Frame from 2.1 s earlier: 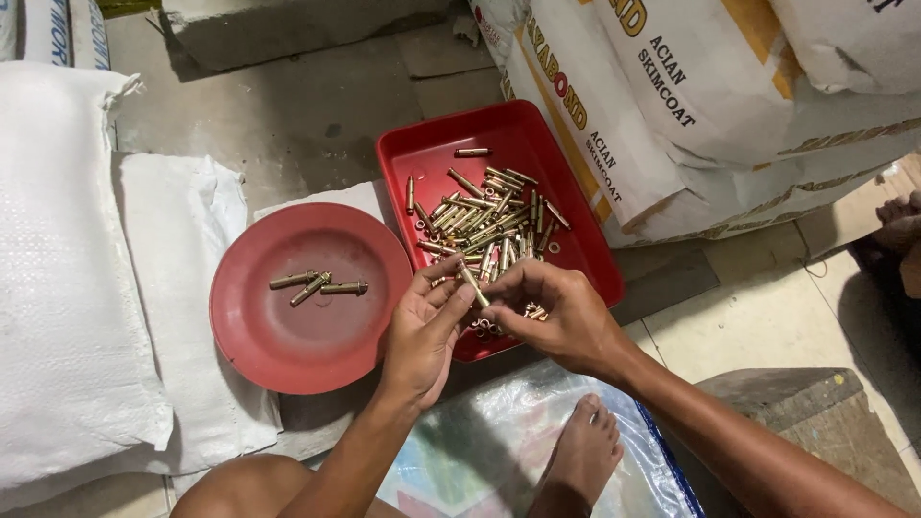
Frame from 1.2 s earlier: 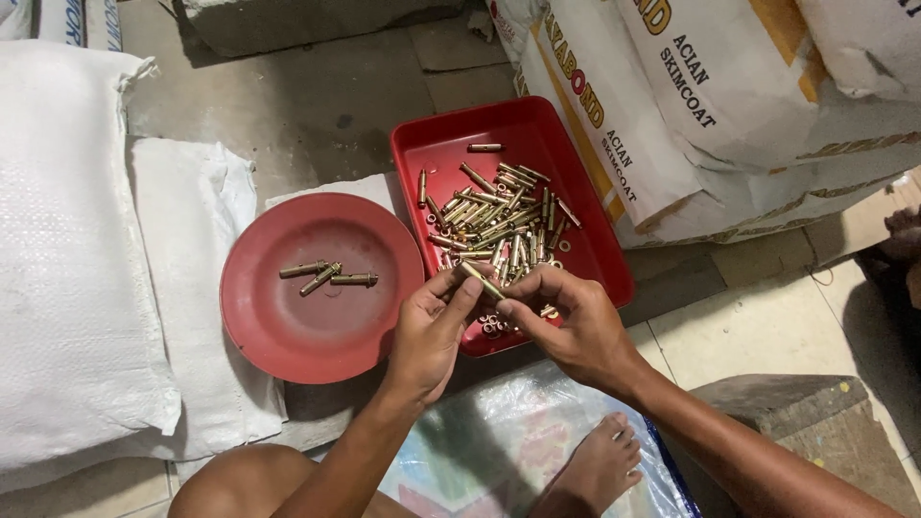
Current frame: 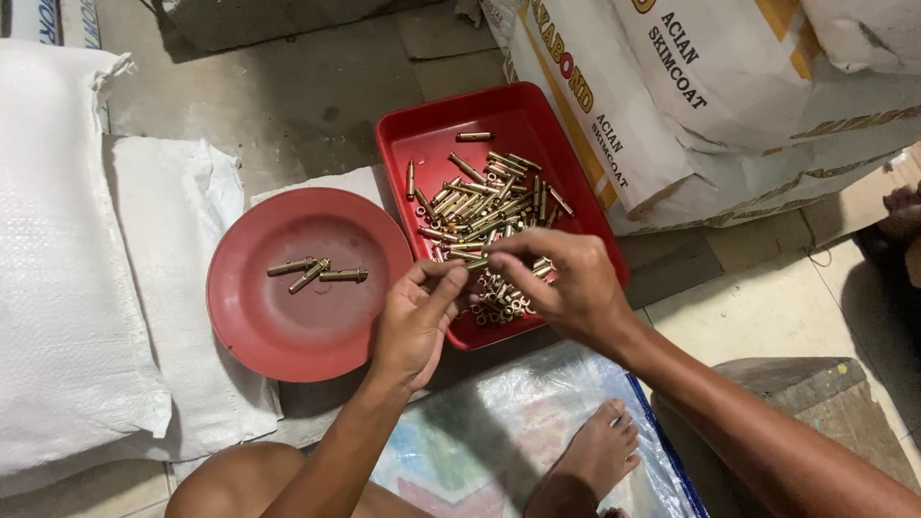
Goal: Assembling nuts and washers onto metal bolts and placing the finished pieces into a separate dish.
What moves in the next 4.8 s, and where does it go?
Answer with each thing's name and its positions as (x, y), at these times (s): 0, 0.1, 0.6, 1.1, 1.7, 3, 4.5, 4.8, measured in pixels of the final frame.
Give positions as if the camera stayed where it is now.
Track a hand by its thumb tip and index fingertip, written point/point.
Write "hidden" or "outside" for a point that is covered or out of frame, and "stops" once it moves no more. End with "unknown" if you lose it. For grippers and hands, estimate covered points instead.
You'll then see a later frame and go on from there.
brass anchor bolt: (476, 265) (480, 266) (463, 254) (469, 269) (462, 255) (457, 263) stops
left hand: (459, 271)/(459, 266) (478, 281)/(477, 275) (450, 272)/(450, 268) (442, 270)/(447, 256) (421, 259)/(432, 246) (432, 264)/(440, 247) (442, 273)/(455, 261) (448, 273)/(462, 259)
right hand: (498, 261)/(489, 256) (500, 251)/(492, 244) (493, 306)/(484, 289) (492, 304)/(484, 276) (556, 280)/(554, 270) (522, 283)/(520, 274) (484, 271)/(482, 258) (485, 264)/(480, 252)

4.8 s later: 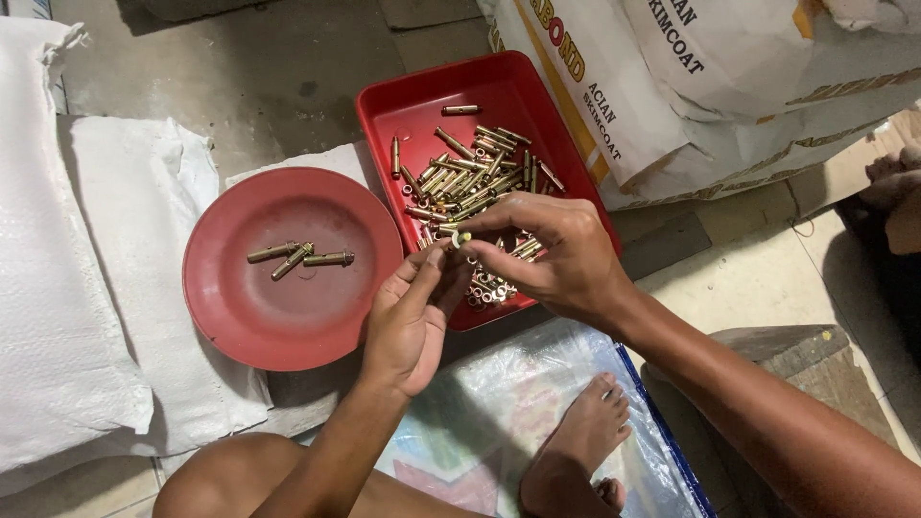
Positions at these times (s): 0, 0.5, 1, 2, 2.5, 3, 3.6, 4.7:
brass anchor bolt: (450, 248) (451, 250) (442, 250) (454, 261) (466, 268) stops
small metal washer: (459, 239) (455, 241) (448, 246) (467, 257) (476, 267) stops
small hex nut: hidden hidden hidden (472, 255) (480, 266) stops
left hand: (434, 256)/(448, 241) (472, 275)/(470, 251) (432, 265)/(446, 246) (443, 279)/(455, 263) (452, 285)/(468, 267) (459, 287)/(473, 275) stops
right hand: (473, 245)/(468, 233) (470, 247)/(462, 230) (472, 289)/(468, 275) (477, 268)/(486, 252) (490, 270)/(479, 260) (488, 277)/(497, 267) (496, 264)/(512, 258) (505, 280)/(496, 271)

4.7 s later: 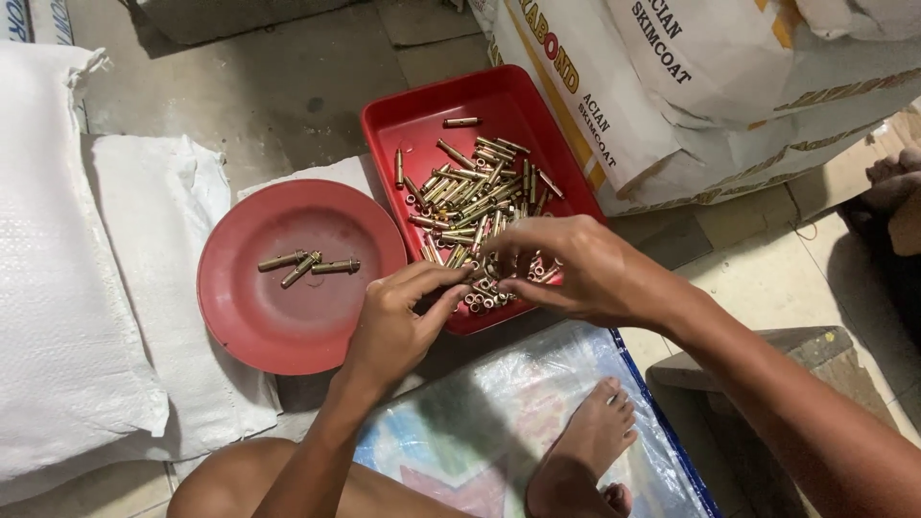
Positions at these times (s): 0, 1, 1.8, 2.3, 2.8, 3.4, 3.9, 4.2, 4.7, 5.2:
brass anchor bolt: (468, 273) (454, 272) (333, 267) (329, 309) stops
small metal washer: (476, 270) (465, 271) hidden hidden (341, 298) stops
small hex nut: (482, 269) (472, 269) hidden hidden (344, 295) stops
left hand: (465, 290)/(474, 278) (446, 287)/(453, 275) (317, 280)/(320, 268) (431, 306)/(429, 276) (464, 305)/(462, 278) (464, 296)/(464, 276) (463, 293)/(466, 268) (459, 282)/(444, 264) (462, 289)/(455, 272) (471, 292)/(464, 274)
right hand: (503, 280)/(495, 272) (483, 277)/(482, 271) (347, 264)/(341, 256) (463, 259)/(442, 243) (476, 271)/(451, 254) (480, 279)/(460, 256) (498, 280)/(488, 269) (556, 373)/(541, 362) (557, 376)/(553, 362) (547, 371)/(550, 354)

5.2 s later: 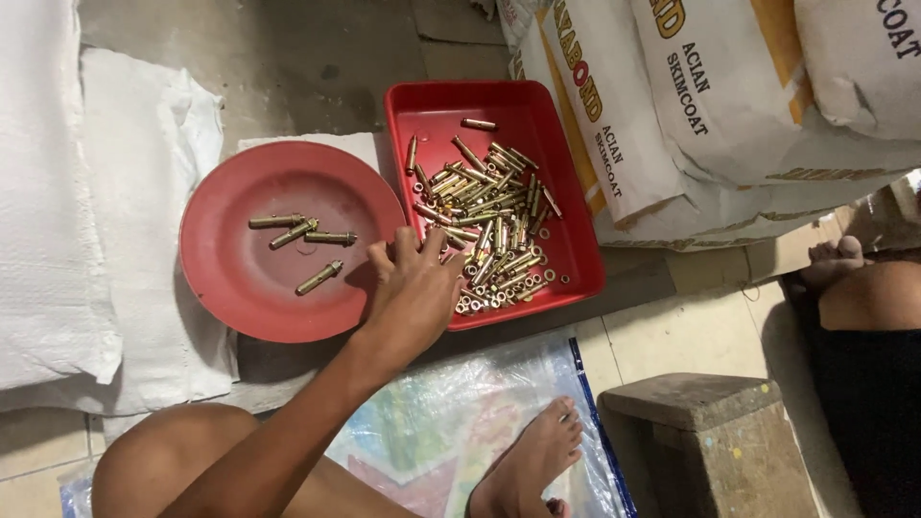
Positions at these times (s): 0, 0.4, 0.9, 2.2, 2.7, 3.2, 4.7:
brass anchor bolt: hidden hidden hidden hidden (453, 245) (474, 285) (472, 268)
left hand: (458, 286)/(454, 267) (452, 283)/(447, 268) (454, 293)/(459, 273) (452, 263)/(454, 242) (431, 236)/(435, 221) (469, 279)/(480, 278) (469, 297)/(473, 285)
right hand: (518, 375)/(520, 359) (511, 349)/(517, 328) (494, 278)/(467, 257) (442, 294)/(440, 285) (487, 289)/(482, 245) (490, 319)/(478, 243) (498, 263)/(493, 267)

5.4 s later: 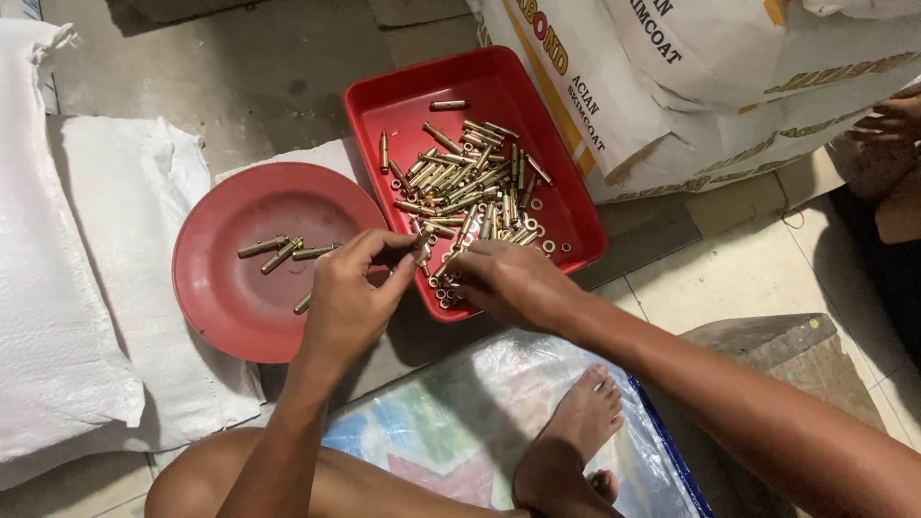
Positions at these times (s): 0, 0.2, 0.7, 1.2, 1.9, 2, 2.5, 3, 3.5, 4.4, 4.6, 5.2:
brass anchor bolt: (417, 243) (418, 242) (393, 229) (385, 230) (432, 259) (433, 258) (440, 257) (434, 250) (417, 257) (435, 242) (441, 235) (445, 245)
small metal washer: hidden hidden hidden hidden hidden hidden hidden hidden hidden hidden (471, 208) (455, 229)
left hand: (416, 260)/(417, 246) (413, 264)/(416, 248) (390, 254)/(391, 238) (383, 249)/(384, 233) (433, 272)/(434, 258) (431, 272)/(435, 259) (434, 274)/(436, 262) (427, 270)/(431, 256) (392, 265)/(396, 254) (417, 262)/(422, 248) (428, 259)/(432, 244) (440, 264)/(442, 251)
right hand: (463, 292)/(459, 277) (450, 279)/(440, 266) (444, 253)/(433, 242) (470, 264)/(452, 256) (479, 272)/(479, 256) (476, 253)/(478, 237) (467, 244)/(467, 231) (460, 244)/(459, 233) (451, 245)/(456, 236) (460, 241)/(454, 233) (478, 212)/(466, 200) (466, 226)/(454, 214)

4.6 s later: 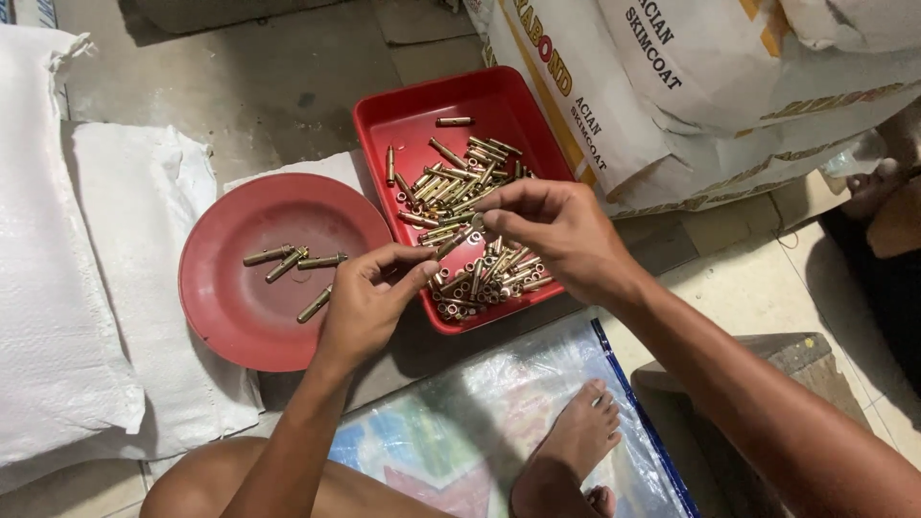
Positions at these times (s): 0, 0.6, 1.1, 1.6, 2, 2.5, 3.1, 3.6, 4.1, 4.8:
brass anchor bolt: (449, 246) (453, 256) (447, 261) (420, 265) (414, 267) (417, 264) (430, 270) (451, 277) (455, 277) (459, 274)
small metal washer: (479, 220) (464, 240) (454, 253) (424, 259) (420, 262) (423, 260) (444, 266) (464, 271) stops
left hand: (436, 269)/(440, 255) (448, 274)/(450, 261) (455, 289)/(462, 268) (423, 284)/(434, 266) (402, 276)/(418, 260) (403, 285)/(424, 266) (416, 290)/(431, 272) (436, 295)/(455, 276) (443, 294)/(460, 274) (447, 291)/(461, 271)
right hand: (486, 224)/(475, 213) (475, 237)/(464, 226) (464, 252)/(458, 245) (436, 263)/(428, 232) (454, 281)/(451, 267) (450, 274)/(440, 263) (471, 265)/(464, 253) (487, 261)/(469, 248) (487, 266)/(475, 260) (486, 261)/(474, 258)

